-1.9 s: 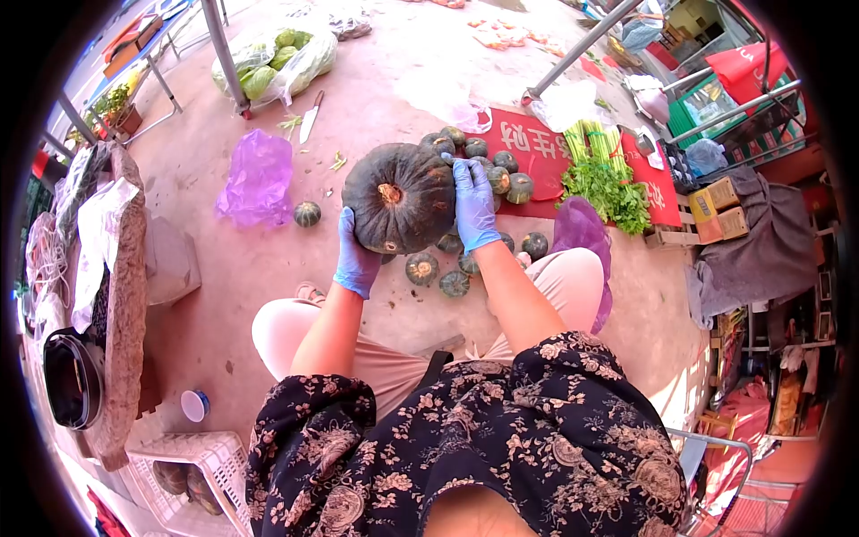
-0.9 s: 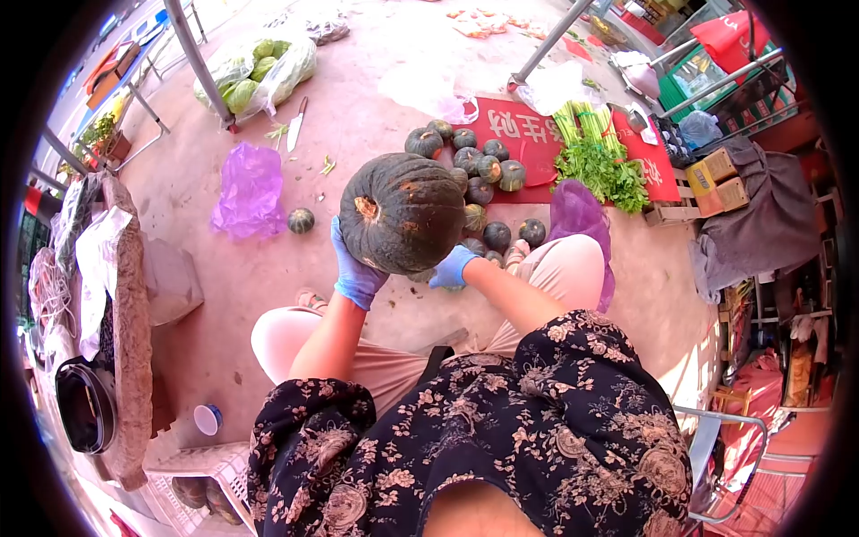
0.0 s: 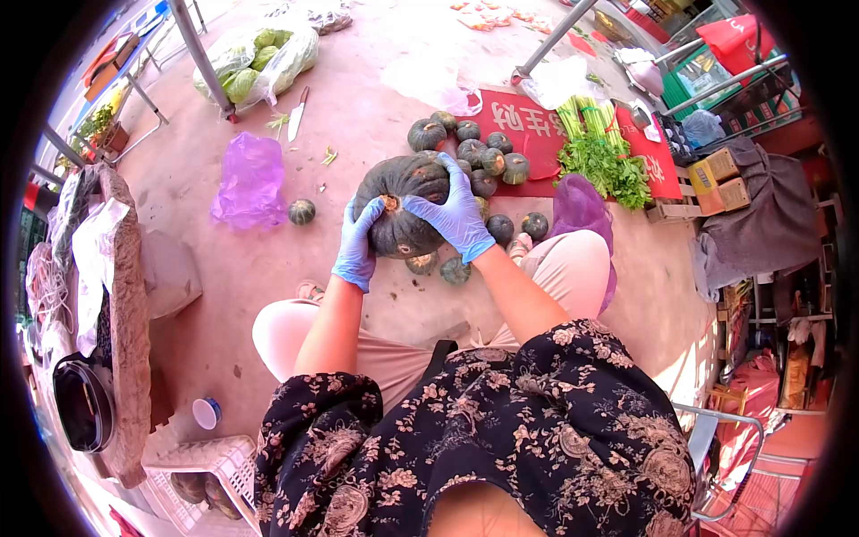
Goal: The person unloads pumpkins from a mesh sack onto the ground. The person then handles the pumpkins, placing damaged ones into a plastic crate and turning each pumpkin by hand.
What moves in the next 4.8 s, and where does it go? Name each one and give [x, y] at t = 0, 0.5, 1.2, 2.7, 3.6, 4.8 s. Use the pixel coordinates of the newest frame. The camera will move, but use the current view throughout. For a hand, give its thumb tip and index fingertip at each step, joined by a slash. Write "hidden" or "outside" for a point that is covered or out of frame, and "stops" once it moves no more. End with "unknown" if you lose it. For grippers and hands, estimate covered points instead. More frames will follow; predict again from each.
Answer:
large dark green pumpkin: [404, 207] [404, 203] [387, 192] [373, 195] [370, 203] [393, 214]
left hand: [376, 201]/[378, 189] [359, 204]/[374, 191] [331, 202]/[361, 185] [327, 205]/[348, 186] [332, 205]/[352, 185] [326, 208]/[365, 191]
right hand: [407, 202]/[446, 158] [455, 158]/[446, 155] [435, 179]/[431, 186] [387, 169]/[421, 147] [379, 214]/[375, 164] [419, 205]/[422, 156]

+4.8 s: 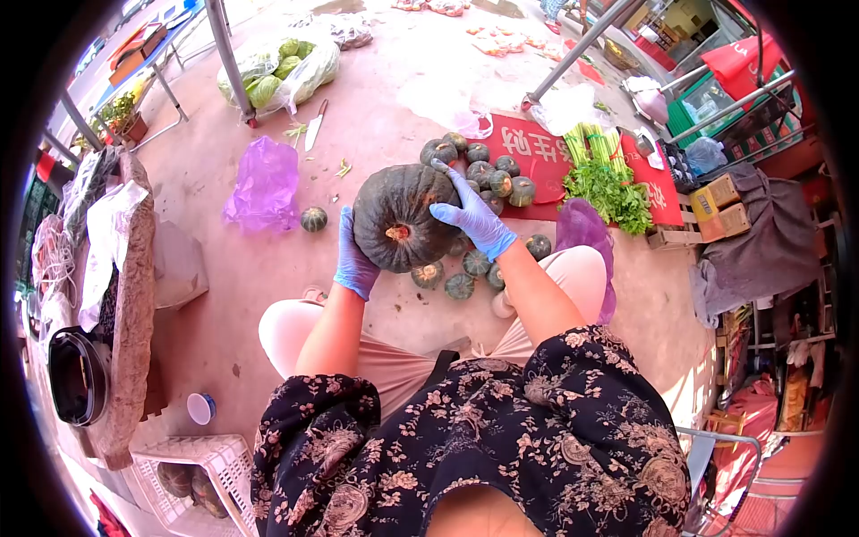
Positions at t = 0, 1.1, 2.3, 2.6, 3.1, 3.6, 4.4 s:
large dark green pumpkin: [407, 217] [422, 232] [422, 225] [410, 221] [411, 225] [425, 234] [399, 203]
left hand: [344, 208]/[381, 196] [369, 213]/[402, 204] [389, 213]/[399, 208] [387, 211]/[388, 201] [393, 217]/[372, 202] [386, 216]/[382, 205] [394, 196]/[404, 171]
right hand: [432, 208]/[436, 166] [467, 183]/[457, 185] [458, 190]/[453, 184] [417, 236]/[402, 195] [413, 188]/[416, 168] [459, 204]/[432, 199] [397, 180]/[388, 150]

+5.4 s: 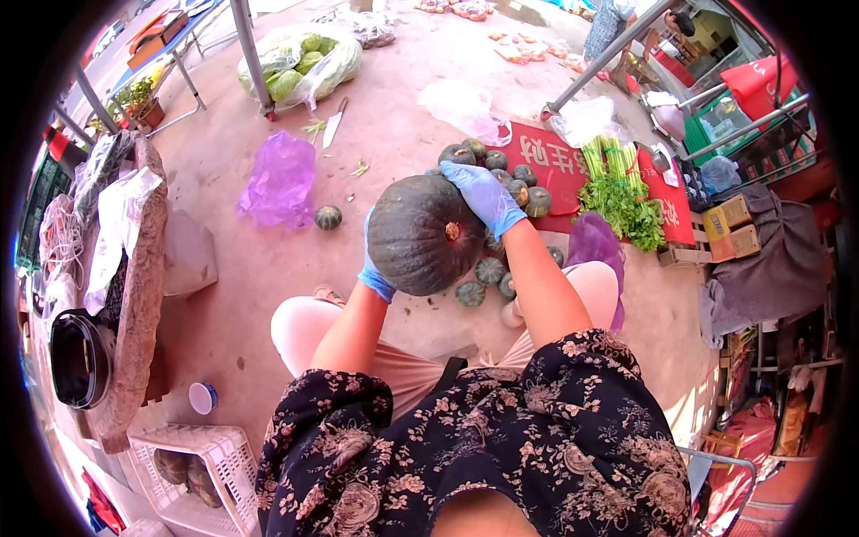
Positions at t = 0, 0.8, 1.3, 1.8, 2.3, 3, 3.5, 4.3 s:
large dark green pumpkin: [424, 234] [451, 222] [438, 223] [464, 244] [452, 219] [447, 232] [440, 228] [453, 233]
left hand: [416, 216]/[422, 200] [405, 204]/[423, 201] [387, 210]/[416, 202] [418, 214]/[442, 220] [435, 219]/[418, 198] [433, 236]/[413, 206] [444, 245]/[398, 204] [400, 217]/[419, 207]
right hand: [443, 170]/[437, 166] [484, 191]/[458, 186] [473, 180]/[467, 181] [501, 212]/[478, 206] [472, 199]/[477, 181] [462, 228]/[482, 187] [464, 201]/[468, 184] [507, 191]/[475, 190]

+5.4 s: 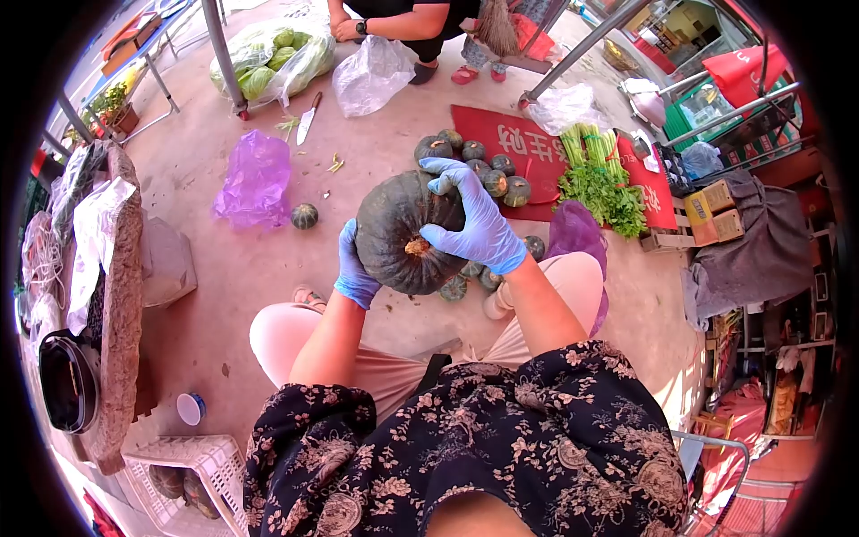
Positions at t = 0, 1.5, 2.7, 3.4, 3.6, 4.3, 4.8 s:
large dark green pumpkin: [411, 232] [436, 233] [508, 217] [489, 206] [477, 206] [435, 221] [432, 219]
left hand: [348, 219]/[387, 205] [376, 219]/[404, 209] [489, 206]/[495, 197] [471, 202]/[473, 188] [454, 202]/[460, 188] [383, 215]/[411, 196] [379, 204]/[410, 196]
right hand: [428, 231]/[434, 171] [534, 185]/[514, 182] [491, 261]/[492, 268] [472, 273]/[476, 277] [503, 228]/[499, 226] [453, 152]/[453, 156] [489, 188]/[463, 183]

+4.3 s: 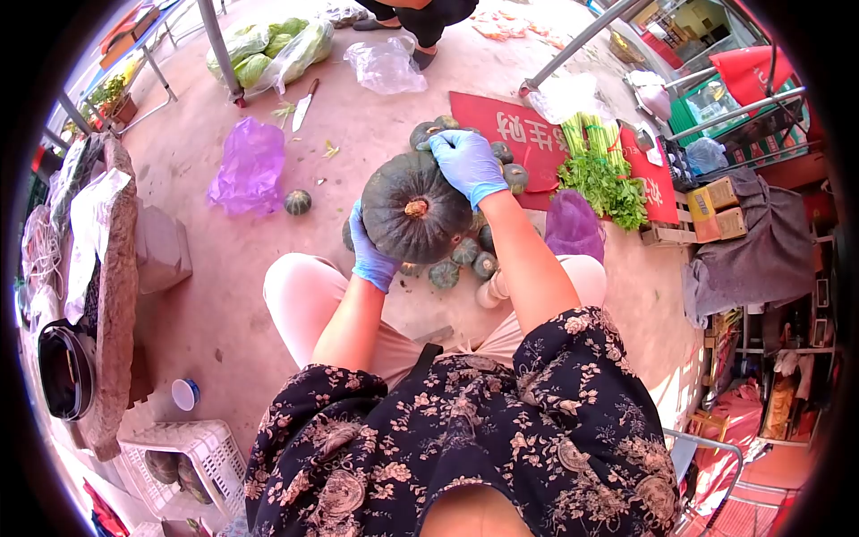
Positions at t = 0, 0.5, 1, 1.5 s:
left hand: [363, 200]/[393, 181] [358, 190]/[391, 181] [381, 205]/[390, 193] [368, 198]/[397, 191]
right hand: [435, 136]/[437, 141] [472, 173]/[446, 168] [467, 182]/[457, 168] [469, 186]/[452, 180]

